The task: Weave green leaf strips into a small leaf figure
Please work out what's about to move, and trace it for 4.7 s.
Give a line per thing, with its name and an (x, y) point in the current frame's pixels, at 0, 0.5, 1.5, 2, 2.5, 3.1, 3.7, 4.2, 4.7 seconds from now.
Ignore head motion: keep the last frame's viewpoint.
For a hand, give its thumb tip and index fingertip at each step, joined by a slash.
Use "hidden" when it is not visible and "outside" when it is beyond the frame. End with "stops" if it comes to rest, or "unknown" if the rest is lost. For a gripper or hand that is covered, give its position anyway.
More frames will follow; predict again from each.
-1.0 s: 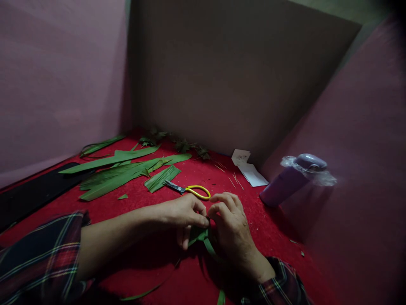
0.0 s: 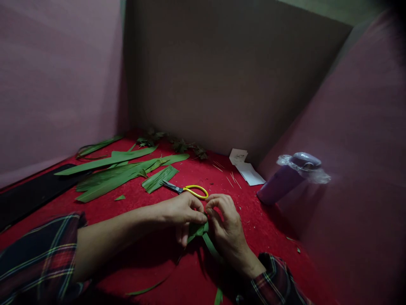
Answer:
woven green leaf figure: (200, 229) (204, 213) (203, 208) (204, 210) (205, 210) (204, 210) (212, 208) (213, 211) (214, 202)
left hand: (215, 220)/(204, 222) (212, 202)/(204, 207) (213, 214)/(205, 214) (212, 202)/(202, 208) (212, 201)/(203, 207) (211, 201)/(203, 207) (204, 204)/(213, 203) (203, 209)/(208, 214) (216, 206)/(212, 204)
right hand: (211, 206)/(208, 210) (209, 205)/(209, 212) (208, 206)/(214, 215) (210, 203)/(214, 214) (210, 203)/(214, 213) (210, 204)/(214, 214) (227, 213)/(222, 212) (229, 222)/(223, 220) (221, 212)/(217, 213)

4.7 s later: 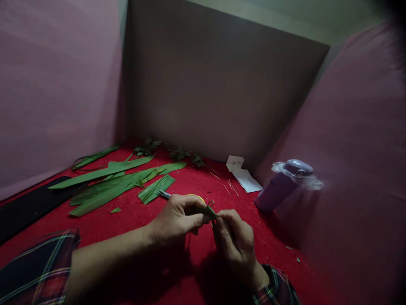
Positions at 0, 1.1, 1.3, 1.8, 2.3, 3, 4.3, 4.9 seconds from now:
woven green leaf figure: (210, 213) (207, 216) (208, 215) (208, 215) (206, 215) (204, 220) stops
left hand: (212, 217)/(208, 215) (211, 214)/(205, 216) (209, 209)/(209, 213) (207, 209)/(207, 213) (209, 208)/(205, 214) (212, 214)/(202, 221) (209, 208)/(203, 219) (210, 217)/(203, 221)
right hand: (218, 223)/(214, 224) (214, 213)/(214, 225) (214, 212)/(213, 224) (215, 212)/(212, 223) (211, 214)/(213, 223) (210, 217)/(213, 227) (214, 215)/(217, 226) (210, 216)/(215, 226)

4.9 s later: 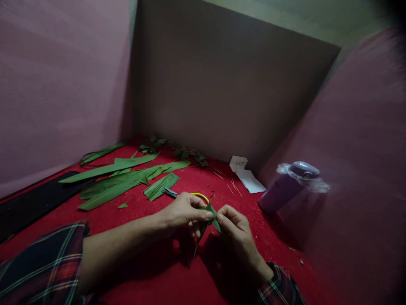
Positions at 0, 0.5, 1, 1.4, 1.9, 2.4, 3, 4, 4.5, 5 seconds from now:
woven green leaf figure: (211, 216) (212, 214) (207, 198) (209, 202) (211, 203) (219, 214) (221, 217) (223, 225) (221, 225) (218, 225)
left hand: (217, 215)/(209, 219) (216, 209)/(211, 212) (210, 193)/(207, 197) (211, 197)/(209, 201) (213, 198)/(213, 202) (209, 218)/(219, 217) (204, 230)/(225, 234) (212, 237)/(224, 234) (213, 232)/(222, 227) (212, 241)/(225, 230)
right hand: (216, 214)/(220, 224) (218, 211)/(218, 222) (227, 217)/(223, 214) (221, 213)/(216, 210) (227, 211)/(234, 200) (230, 213)/(226, 211) (233, 211)/(223, 213) (235, 227)/(231, 222) (233, 231)/(226, 225) (228, 244)/(222, 237)

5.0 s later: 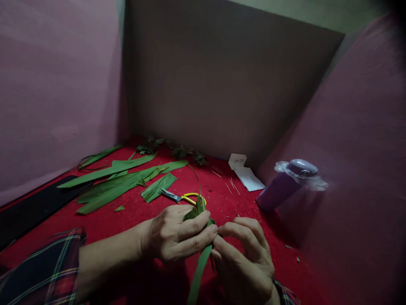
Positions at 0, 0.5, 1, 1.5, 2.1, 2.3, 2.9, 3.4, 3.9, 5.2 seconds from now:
woven green leaf figure: (209, 229) (213, 233) (213, 237) (213, 219) (212, 213) (212, 215) (205, 206) (202, 206) (209, 209) (208, 216)
left hand: (203, 245)/(216, 234) (202, 243)/(213, 242) (204, 248)/(217, 251) (211, 219)/(217, 223) (210, 211)/(213, 214) (211, 212)/(215, 216) (208, 211)/(208, 215) (199, 211)/(206, 201) (201, 210)/(208, 211) (200, 214)/(200, 218)
right hand: (219, 247)/(212, 241) (232, 240)/(218, 230) (231, 236)/(221, 231) (218, 229)/(215, 229) (220, 223)/(214, 220) (219, 223)/(214, 218) (218, 220)/(213, 230) (208, 228)/(206, 234) (224, 210)/(220, 210) (214, 227)/(210, 220)

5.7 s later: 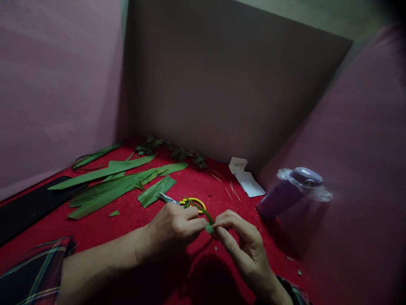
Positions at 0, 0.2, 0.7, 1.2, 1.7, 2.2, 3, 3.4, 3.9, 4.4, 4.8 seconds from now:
woven green leaf figure: (209, 228) (209, 232) (207, 242) (209, 234) (210, 226) (209, 224) (211, 228) (210, 232) (211, 231) (210, 229) (210, 234)
left hand: (201, 223)/(198, 231) (203, 228)/(204, 234) (204, 238)/(202, 244) (201, 235)/(205, 240) (202, 228)/(204, 233) (200, 227)/(204, 233) (201, 228)/(204, 235) (200, 230)/(203, 237) (201, 230)/(206, 236) (201, 230)/(206, 234) (201, 233)/(206, 238)
right hand: (220, 229)/(215, 236) (219, 233)/(214, 233) (221, 243)/(201, 239) (218, 236)/(211, 231) (222, 226)/(217, 229) (239, 222)/(236, 224) (221, 229)/(216, 230) (219, 229)/(215, 228) (221, 229)/(217, 231) (218, 234)/(214, 237) (226, 226)/(224, 226)

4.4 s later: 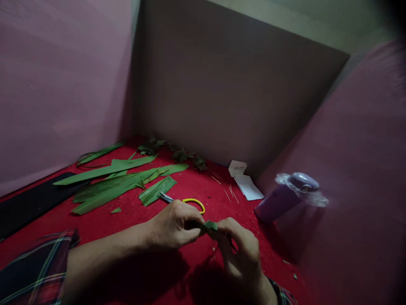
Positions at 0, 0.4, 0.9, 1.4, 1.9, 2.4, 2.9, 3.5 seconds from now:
woven green leaf figure: (209, 228) (209, 233) (208, 234) (207, 228) (203, 240) (199, 242) stops
left hand: (200, 229)/(205, 233) (200, 232)/(205, 237) (204, 240)/(204, 244) (205, 238)/(203, 241) (205, 246)/(203, 248) (199, 246)/(195, 249) (200, 254)/(189, 253) (201, 249)/(201, 254)
right hand: (217, 233)/(213, 236) (225, 226)/(223, 226) (225, 221)/(226, 222) (217, 235)/(216, 236) (219, 233)/(217, 234) (215, 237)/(206, 239) (209, 240)/(206, 244) (216, 235)/(211, 234)

